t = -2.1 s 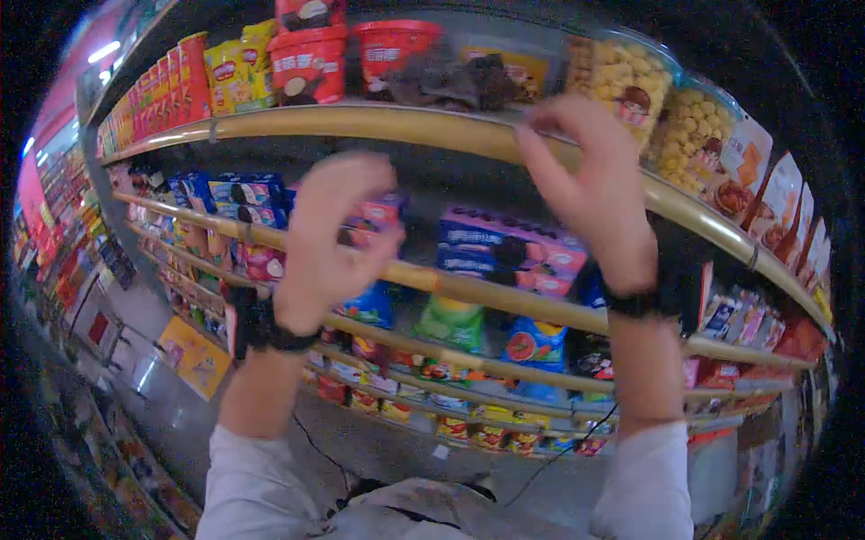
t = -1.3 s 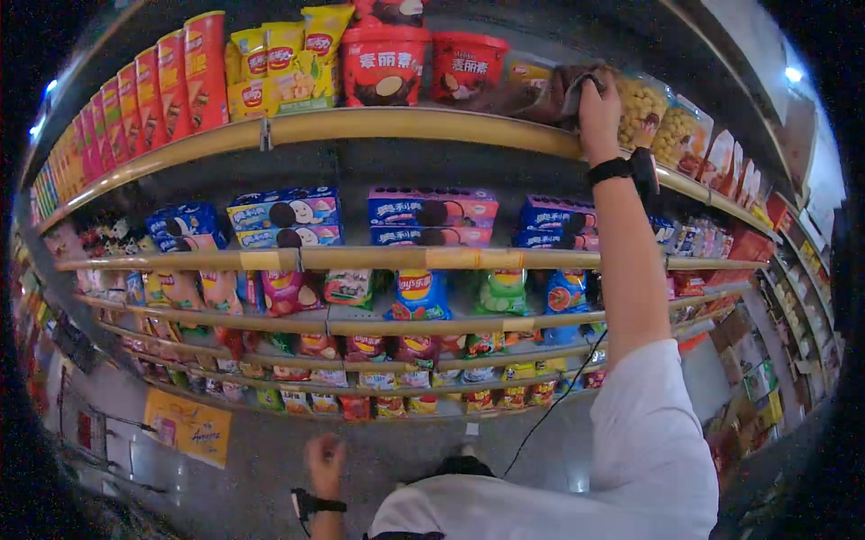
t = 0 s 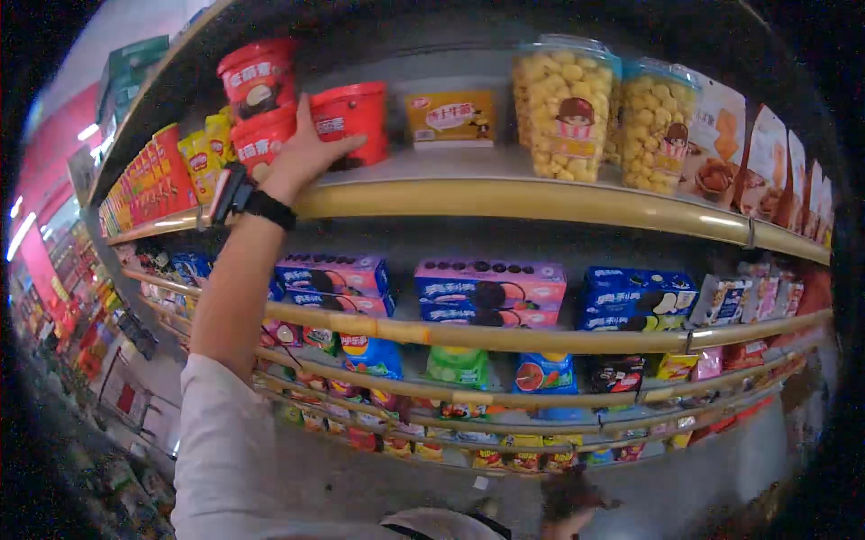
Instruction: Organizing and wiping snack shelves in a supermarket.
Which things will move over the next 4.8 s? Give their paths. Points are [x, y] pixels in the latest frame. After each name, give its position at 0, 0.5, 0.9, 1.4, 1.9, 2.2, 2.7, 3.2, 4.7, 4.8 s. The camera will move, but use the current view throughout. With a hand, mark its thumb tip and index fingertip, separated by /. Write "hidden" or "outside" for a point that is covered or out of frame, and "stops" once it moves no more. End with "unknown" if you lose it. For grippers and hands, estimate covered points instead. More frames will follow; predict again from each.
dark gray-brown cleaning cloth: [570, 494] [585, 465] [577, 458] [585, 464] [587, 466] [585, 461] [571, 445] [568, 453] [571, 459] [575, 459]
red Mylikes chocolate tub: [350, 124] [347, 127] [358, 128] [420, 124] [453, 119] stops
red chocolate tub with white lettering: [262, 139] [262, 139] [262, 139] [262, 139] [262, 139] [262, 139] [274, 150] [294, 142] [327, 138] [327, 138]
red chocolate tub with white lettering: [258, 80] [258, 80] [258, 80] [258, 80] [258, 80] [258, 80] [255, 80] [278, 73] [314, 57] [322, 59]
left hand: [354, 143]/[294, 95] [348, 129]/[305, 90] [332, 113]/[328, 89] [413, 117]/[379, 73] [432, 123]/[384, 65] [263, 159]/[213, 138] [282, 146]/[228, 119] [299, 132]/[248, 98] [265, 59]/[226, 49] [300, 49]/[251, 37]
right hand: [593, 487]/[579, 470] [612, 458]/[593, 444] [600, 450]/[580, 442] [600, 455]/[586, 453] [612, 463]/[596, 448] [599, 448]/[586, 452] [598, 440]/[578, 429] [595, 447]/[578, 437] [594, 449]/[577, 442] [599, 457]/[586, 444]

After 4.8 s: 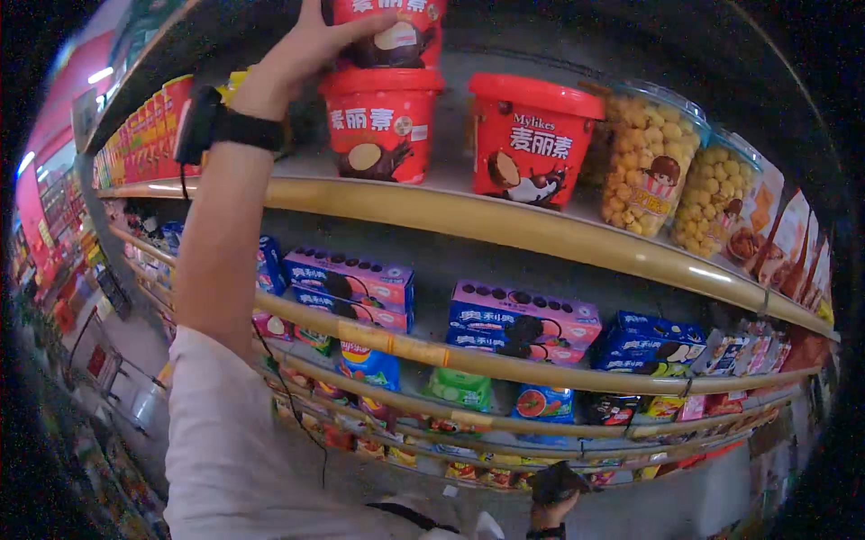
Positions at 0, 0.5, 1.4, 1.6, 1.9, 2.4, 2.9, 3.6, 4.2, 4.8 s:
dark gray-brown cleaning cloth: [557, 483] [552, 491] [550, 481] [538, 480] [500, 494] [375, 462] [390, 479] [362, 444] [136, 224] [151, 201]
red chocolate tub with white lettering: [392, 30] [382, 23] [381, 23] [373, 21] stops
yellow display box of snack bags: [235, 89] [235, 89] [235, 89] [235, 89] [235, 89] [181, 147] [201, 136] [184, 146] stops
red Lay's chip can: [180, 104] [180, 104] [180, 104] [180, 104] [180, 104] [180, 104] [180, 104] [180, 104] [180, 104] [238, 117]
left hand: [370, 11]/outside [355, 34]/[311, 3] [352, 44]/[342, 15] [333, 45]/[315, 17] [219, 127]/[220, 119] [229, 146]/[226, 128] [262, 144]/[258, 128] [232, 290]/[228, 230] [139, 237]/[134, 205] [151, 210]/[146, 194]
right hand: [580, 483]/[569, 470] [567, 483]/[558, 494] [573, 470]/[563, 480] [551, 468]/[546, 477] [524, 483]/[509, 476] [401, 467]/[384, 449] [408, 485]/[394, 463] [384, 448]/[364, 427] [168, 187]/[180, 148] [203, 162]/[231, 115]

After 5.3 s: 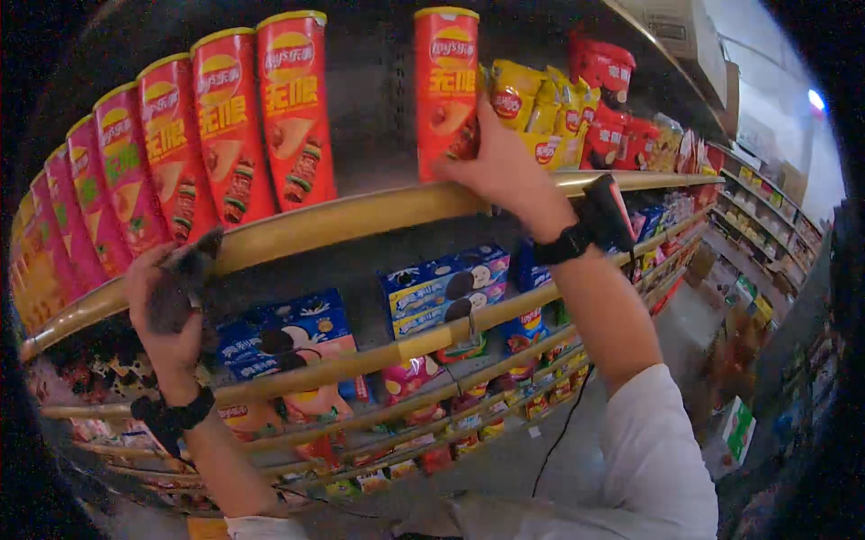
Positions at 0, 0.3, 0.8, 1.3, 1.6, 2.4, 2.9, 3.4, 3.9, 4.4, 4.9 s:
dark gray-brown cleaning cloth: [182, 283] [184, 288] [194, 280] [190, 283] [191, 283] [194, 282] [197, 290] [163, 322] [169, 323] [158, 327] [158, 332]
red Lay's chip can: [296, 111] [296, 111] [340, 102] [373, 98] [369, 100] [374, 100] [366, 102] stops
red Lay's chip can: [232, 128] [232, 128] [232, 128] [232, 128] [232, 128] [232, 128] [232, 128] [223, 132] [292, 114] [281, 119] [281, 119]
left hand: [190, 305]/[164, 264] [193, 311]/[168, 282] [197, 305]/[174, 268] [191, 309]/[167, 277] [195, 308]/[174, 275] [197, 308]/[174, 281] [199, 311]/[177, 284] [172, 336]/[156, 310] [168, 342]/[153, 317] [157, 343]/[140, 324] [159, 344]/[140, 332]
right hand: [440, 162]/[473, 103] [337, 61]/outside [308, 56]/[313, 27] [350, 47]/[354, 14] [348, 50]/[353, 23] [344, 38]/[362, 25] [309, 24]/outside [207, 59]/[238, 37] [273, 48]/[297, 32] [195, 48]/[227, 18] [183, 66]/[210, 53]

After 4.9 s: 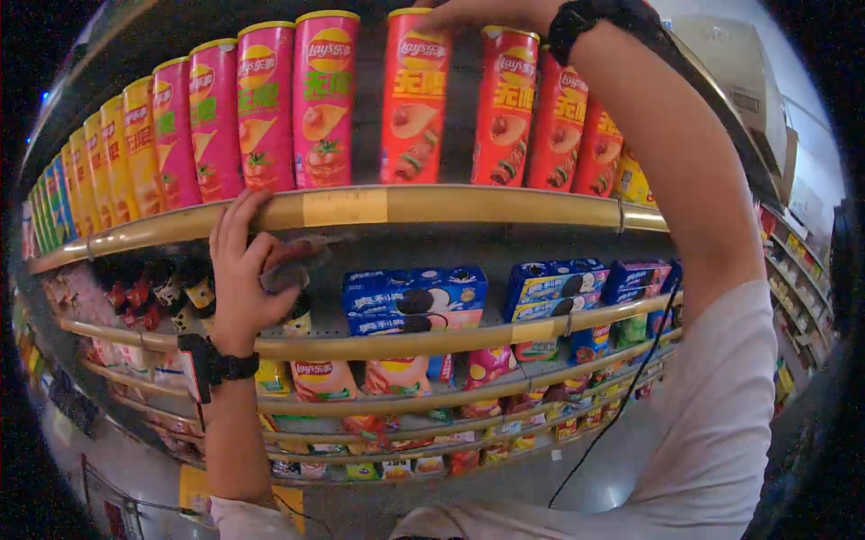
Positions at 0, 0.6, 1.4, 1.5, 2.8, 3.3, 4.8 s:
dark gray-brown cleaning cloth: [291, 263] [292, 261] [289, 260] [289, 259] [240, 270] [229, 282] [224, 285]
red Lay's chip can: [415, 97] [440, 98] [441, 101] [441, 100] [450, 99] stops
pink Lay's chip can: [324, 100] [324, 100] [324, 100] [324, 100] [331, 101] [386, 102] hidden
left hand: [285, 276]/[270, 258] [290, 278]/[275, 239] [286, 274]/[274, 250] [287, 273]/[275, 250] [240, 285]/[224, 261] [227, 295]/[211, 267] [232, 277]/[224, 251]
right hand: [413, 25]/[421, 25] [442, 29]/[444, 22] [439, 28]/[435, 24] [440, 28]/[436, 24] [323, 24]/[340, 2] [357, 36]/[372, 18] [433, 262]/[418, 210]

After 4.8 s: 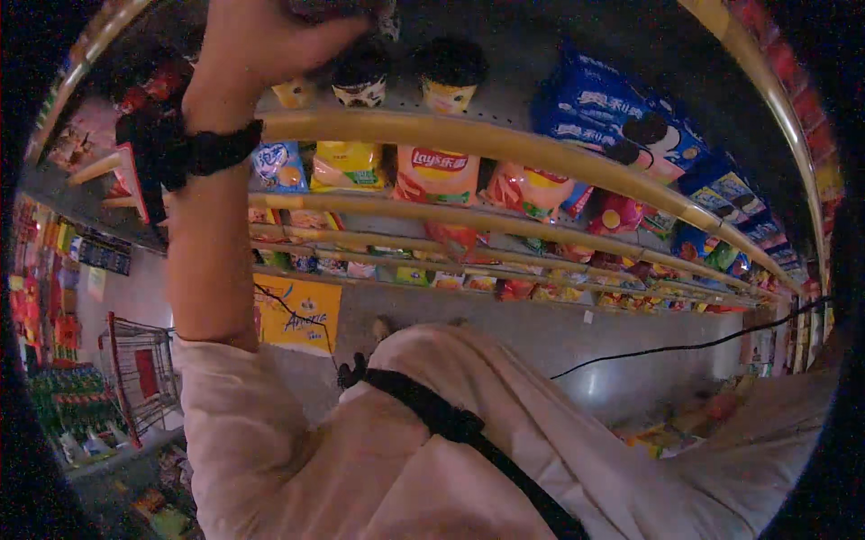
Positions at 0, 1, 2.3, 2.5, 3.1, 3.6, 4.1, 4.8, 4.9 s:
dark gray-brown cleaning cloth: [345, 13] [195, 160] [337, 177] [333, 177] [337, 176] [330, 180] [336, 175] [176, 104] [146, 71]
cow-print snack cup with black lid: hidden [337, 18] [360, 22] [353, 23] [352, 27] stops
left hand: [366, 2]/outside [198, 196]/[171, 120] [323, 189]/[341, 148] [321, 188]/[338, 148] [324, 187]/[339, 145] [330, 200]/[337, 157] [338, 193]/[339, 155] [186, 121]/[169, 74] [163, 65]/[160, 17]
right hand: [739, 125]/[737, 55] [452, 129]/[436, 91] [361, 25]/outside [362, 36]/outside [354, 39]/outside [438, 42]/outside unknown

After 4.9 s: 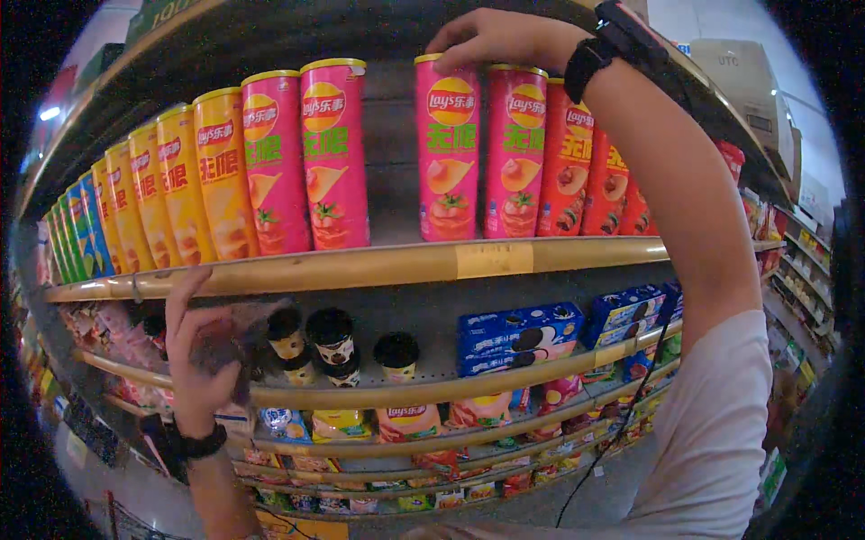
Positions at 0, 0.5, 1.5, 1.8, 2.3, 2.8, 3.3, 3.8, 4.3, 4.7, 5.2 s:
dark gray-brown cleaning cloth: [223, 344] [254, 329] [253, 325] [255, 327] [256, 327] [256, 326] [258, 330] [253, 327] [231, 331] [211, 325] [205, 334]
pink Lay's chip can: [335, 154] [335, 154] [335, 154] [335, 154] [365, 149] [381, 152] stops
pink Lay's chip can: [276, 162] [276, 162] [276, 162] [276, 162] [276, 162] [276, 162] [276, 162] [276, 162] [276, 162] [298, 161] [327, 156]
left hand: [232, 343]/[230, 310] [247, 336]/[247, 314] [247, 327]/[246, 309] [248, 331]/[247, 313] [254, 329]/[251, 311] [253, 328]/[251, 311] [253, 324]/[249, 306] [247, 329]/[248, 309] [231, 338]/[227, 312] [203, 332]/[200, 312] [209, 337]/[201, 316]
right hand: [439, 66]/[444, 57] [443, 69]/[447, 69] [449, 51]/[458, 50] [379, 45]/[389, 39] [346, 75]/[360, 67] [386, 71]/[390, 59] [522, 78]/[524, 74] [517, 71]/[526, 74] [507, 26]/[508, 17] [280, 75]/[313, 54] [279, 88]/[318, 72]

